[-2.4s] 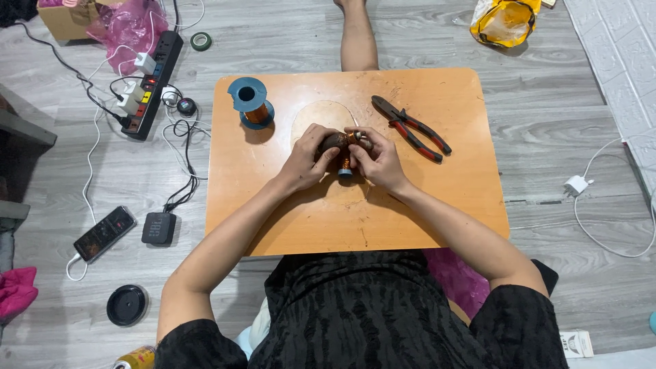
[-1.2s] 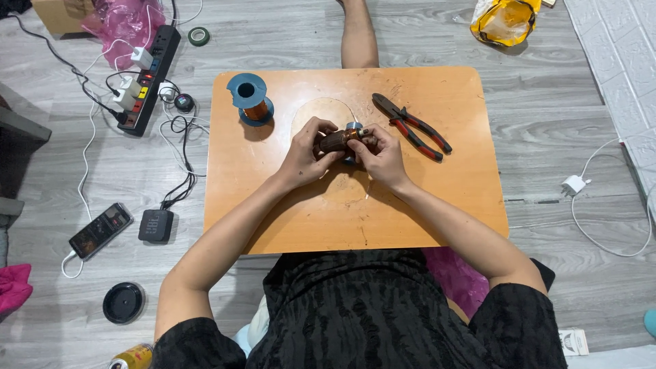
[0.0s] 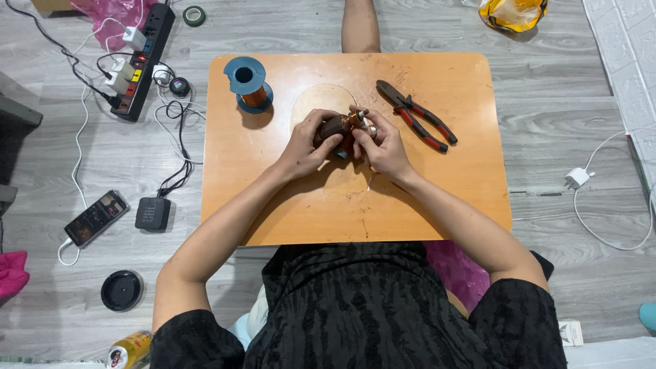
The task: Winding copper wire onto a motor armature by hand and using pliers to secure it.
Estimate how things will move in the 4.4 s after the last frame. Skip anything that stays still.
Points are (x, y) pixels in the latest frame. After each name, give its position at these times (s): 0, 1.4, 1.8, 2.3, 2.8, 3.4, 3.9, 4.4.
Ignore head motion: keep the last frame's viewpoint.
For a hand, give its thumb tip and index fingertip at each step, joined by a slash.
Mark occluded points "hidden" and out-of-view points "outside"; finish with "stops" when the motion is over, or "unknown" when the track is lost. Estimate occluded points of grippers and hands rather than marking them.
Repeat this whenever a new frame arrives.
right hand: (355, 129)/(350, 108) (354, 135)/(357, 130) (352, 138)/(351, 124) (353, 131)/(347, 114) (352, 131)/(359, 131) (352, 133)/(356, 121) (354, 132)/(354, 109) (353, 133)/(355, 123)

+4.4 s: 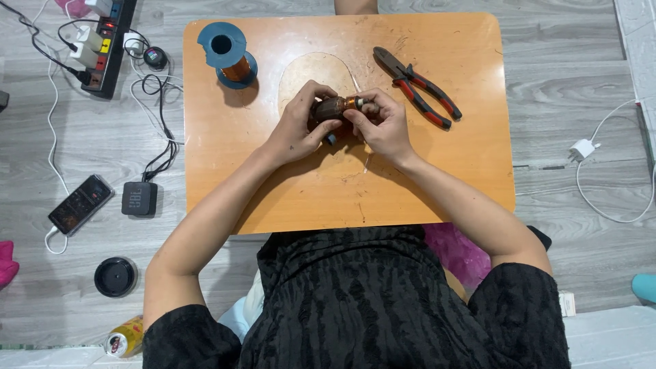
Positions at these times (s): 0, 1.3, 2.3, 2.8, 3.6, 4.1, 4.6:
left hand: (340, 118)/(337, 92) (334, 110)/(334, 92) (326, 104)/(335, 99) (327, 103)/(335, 95) (341, 125)/(334, 94) (328, 110)/(337, 96) (338, 122)/(328, 94)
right hand: (347, 110)/(349, 99) (350, 110)/(343, 81) (348, 109)/(341, 89) (350, 105)/(350, 97) (346, 109)/(347, 103) (348, 112)/(343, 93) (354, 107)/(359, 98)

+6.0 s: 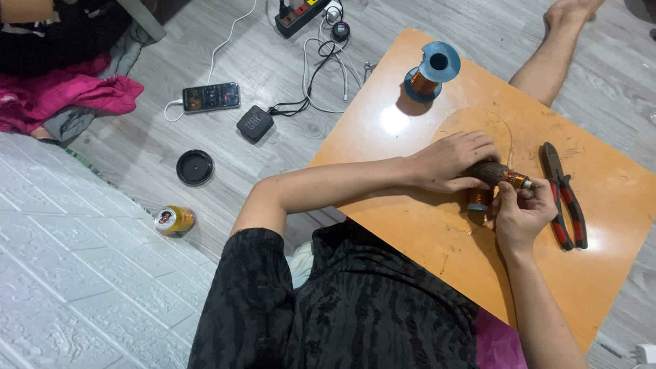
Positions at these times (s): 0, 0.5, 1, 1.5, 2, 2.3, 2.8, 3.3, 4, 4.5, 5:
left hand: (483, 185)/(493, 161) (489, 172)/(491, 165) (480, 185)/(496, 161) (488, 182)/(497, 160) (493, 177)/(513, 163) (489, 173)/(502, 166) (487, 189)/(499, 167) (487, 188)/(501, 168) (490, 172)/(498, 170) (487, 173)/(501, 170) (484, 186)/(501, 165)
right hand: (502, 181)/(518, 183) (504, 185)/(510, 161) (500, 183)/(509, 177) (495, 186)/(511, 168) (503, 187)/(515, 163) (497, 188)/(507, 168) (494, 183)/(504, 180) (490, 183)/(498, 176) (490, 182)/(495, 177) (498, 182)/(503, 166) (492, 180)/(497, 168)

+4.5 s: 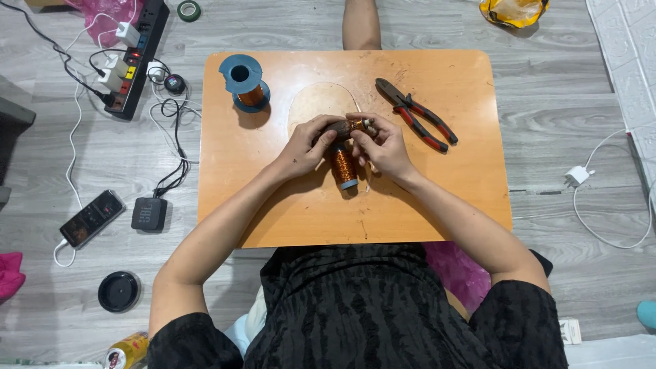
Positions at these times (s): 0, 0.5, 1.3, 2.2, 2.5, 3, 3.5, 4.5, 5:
left hand: (336, 130)/(347, 120) (343, 141)/(343, 117) (323, 122)/(340, 121) (337, 140)/(334, 123) (330, 131)/(340, 128) (330, 132)/(339, 121) (336, 142)/(333, 118) (328, 125)/(340, 115) (331, 128)/(339, 113)
right hand: (351, 131)/(347, 116) (349, 131)/(346, 119) (349, 135)/(343, 110) (349, 133)/(349, 124) (345, 136)/(344, 128) (343, 133)/(340, 130) (346, 129)/(346, 124) (349, 127)/(344, 116) (347, 122)/(344, 116)

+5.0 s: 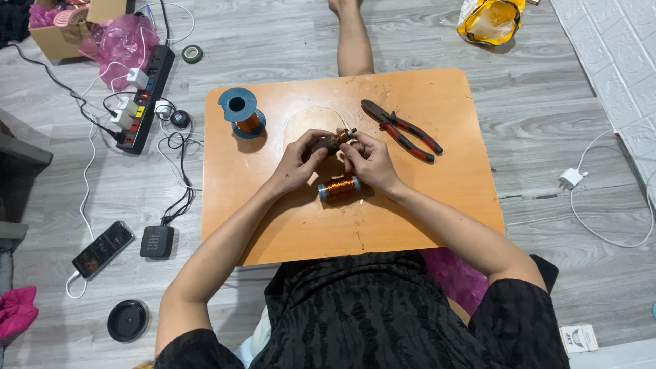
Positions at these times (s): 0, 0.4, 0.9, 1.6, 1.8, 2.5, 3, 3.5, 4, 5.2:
small copper wire spool: (339, 189) (339, 189) (339, 189) (339, 189) (339, 189) (339, 189) (339, 189) (339, 189) (339, 189) (371, 208)
left hand: (326, 148)/(333, 134) (331, 156)/(331, 132) (336, 159)/(329, 133) (332, 157)/(330, 136) (321, 143)/(332, 134) (321, 145)/(332, 137) (324, 148)/(330, 136) (328, 155)/(323, 127) (324, 146)/(333, 136) (380, 231)/(368, 199)

